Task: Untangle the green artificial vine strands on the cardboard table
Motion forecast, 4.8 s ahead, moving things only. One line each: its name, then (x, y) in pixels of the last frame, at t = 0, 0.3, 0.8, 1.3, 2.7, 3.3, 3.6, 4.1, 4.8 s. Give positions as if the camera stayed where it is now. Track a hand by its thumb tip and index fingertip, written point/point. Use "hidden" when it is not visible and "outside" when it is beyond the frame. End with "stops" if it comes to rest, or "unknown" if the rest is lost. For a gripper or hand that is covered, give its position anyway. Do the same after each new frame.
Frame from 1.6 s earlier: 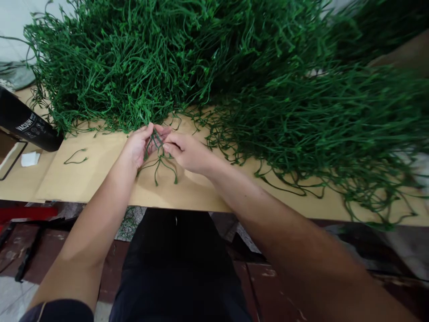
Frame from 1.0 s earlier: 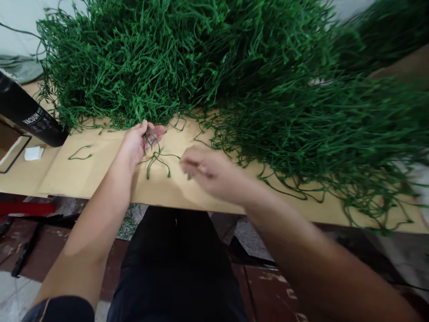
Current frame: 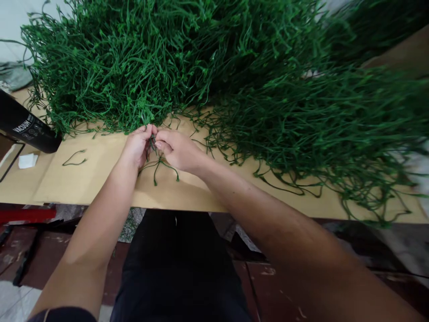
small bunch of green vine strands: (158, 157) (152, 153) (152, 152) (147, 156) (139, 152) hidden hidden hidden hidden
tangled clump of green vine strands: hidden hidden hidden hidden hidden (166, 137) (175, 141) (179, 143) (162, 142)
left hand: (149, 125)/(151, 130) (139, 121)/(144, 128) (145, 117)/(149, 126) (138, 117)/(140, 126) (138, 119)/(136, 130) (186, 170)/(186, 171) (163, 146)/(161, 139) (166, 143)/(165, 134) (162, 115)/(163, 124)
right hand: (157, 148)/(160, 154) (197, 138)/(196, 147) (159, 156)/(162, 151) (158, 178)/(159, 186) (195, 162)/(191, 169) (173, 144)/(179, 154) (191, 140)/(190, 147) (193, 134)/(193, 147) (190, 136)/(187, 148)

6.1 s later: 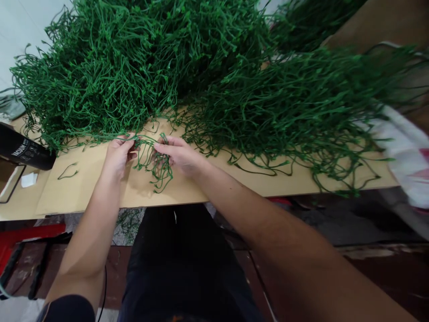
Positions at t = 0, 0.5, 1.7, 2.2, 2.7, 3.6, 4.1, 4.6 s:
tangled clump of green vine strands: (153, 159) (157, 156) (157, 159) (157, 160) (160, 160) (163, 152) (164, 146) (170, 163)
single green vine strand: hidden hidden hidden hidden (116, 142) (133, 140) hidden hidden
left hand: (136, 139)/(135, 137) (135, 140)/(131, 137) (147, 155)/(146, 146) (139, 150)/(141, 152) (104, 141)/(107, 145) (129, 136)/(129, 147) unknown
right hand: (149, 145)/(158, 148) (152, 139)/(160, 146) (153, 143)/(162, 150) (152, 149)/(159, 159) (152, 148)/(161, 158) (158, 138)/(163, 149) stops

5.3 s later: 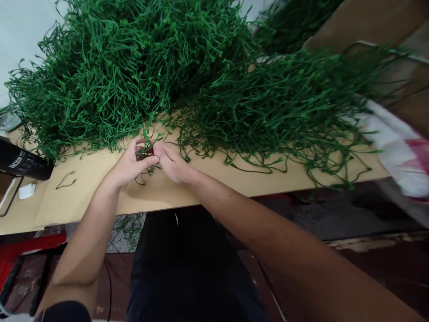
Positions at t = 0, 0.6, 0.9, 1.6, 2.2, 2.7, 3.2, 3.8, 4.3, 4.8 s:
tangled clump of green vine strands: (145, 152) (135, 157) (136, 159) (138, 160) (133, 157) (135, 157) (135, 159) stops
left hand: (157, 157)/(148, 142) (136, 159)/(136, 157) (131, 159)/(134, 162) (139, 160)/(131, 163) (128, 149)/(125, 160) (131, 145)/(126, 158) (131, 148)/(129, 160) (131, 150)/(129, 162) stops

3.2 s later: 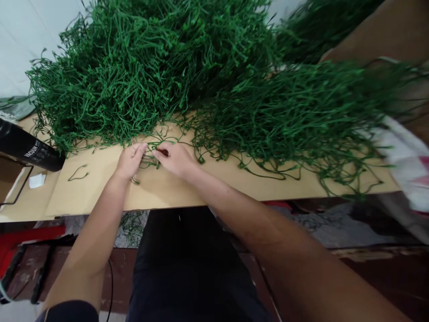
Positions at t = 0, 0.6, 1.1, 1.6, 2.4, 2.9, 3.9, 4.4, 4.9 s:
left hand: (146, 144)/(143, 156) (146, 146)/(142, 158) (147, 149)/(145, 159) (147, 149)/(144, 160) (141, 142)/(143, 155) (143, 142)/(143, 157) (143, 142)/(146, 152) (148, 143)/(149, 146) (144, 141)/(145, 145)
right hand: (153, 150)/(159, 157) (162, 150)/(167, 158) (165, 149)/(174, 158) (164, 150)/(176, 160) (274, 84)/(267, 98) (151, 145)/(156, 148) (160, 141)/(160, 148) (155, 150)/(157, 160) (153, 152)/(156, 162)

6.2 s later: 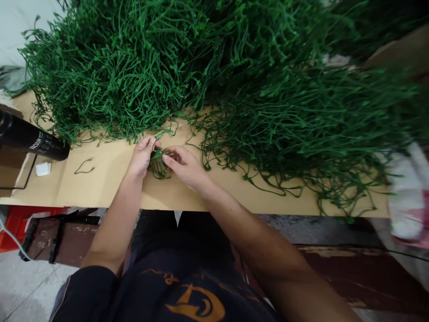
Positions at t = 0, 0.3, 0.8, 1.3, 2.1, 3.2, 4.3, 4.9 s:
tangled clump of green vine strands: (158, 159) (156, 159) (146, 151) (162, 158) (155, 152) (155, 156) (153, 155) (153, 160)
single green vine strand: hidden hidden (140, 224) (205, 146) hidden hidden hidden hidden
left hand: (156, 139)/(156, 145) (155, 138)/(155, 145) (138, 133)/(140, 139) (162, 138)/(166, 140) (157, 144)/(152, 141) (148, 136)/(152, 141) (151, 136)/(149, 140) (147, 136)/(144, 140)
right hand: (160, 156)/(163, 153) (160, 160)/(161, 161) (159, 195)/(160, 205) (189, 140)/(189, 132) (162, 156)/(165, 165) (248, 108)/(272, 83) (171, 146)/(170, 153) (227, 136)/(231, 129)

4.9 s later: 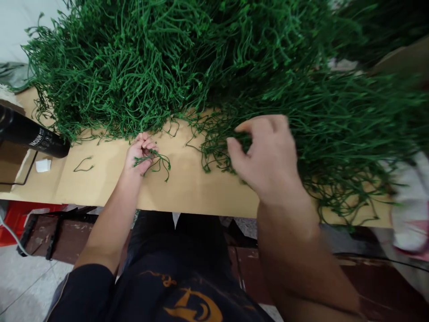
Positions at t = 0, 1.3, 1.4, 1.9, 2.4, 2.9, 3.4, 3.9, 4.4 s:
right hand: (226, 138)/(230, 132) (153, 172)/(150, 180) (151, 187)/(146, 195) (236, 134)/(258, 108) (161, 158)/(160, 160) (160, 158)/(165, 161) (147, 199)/(144, 207) (223, 143)/(233, 129) (162, 154)/(161, 160)

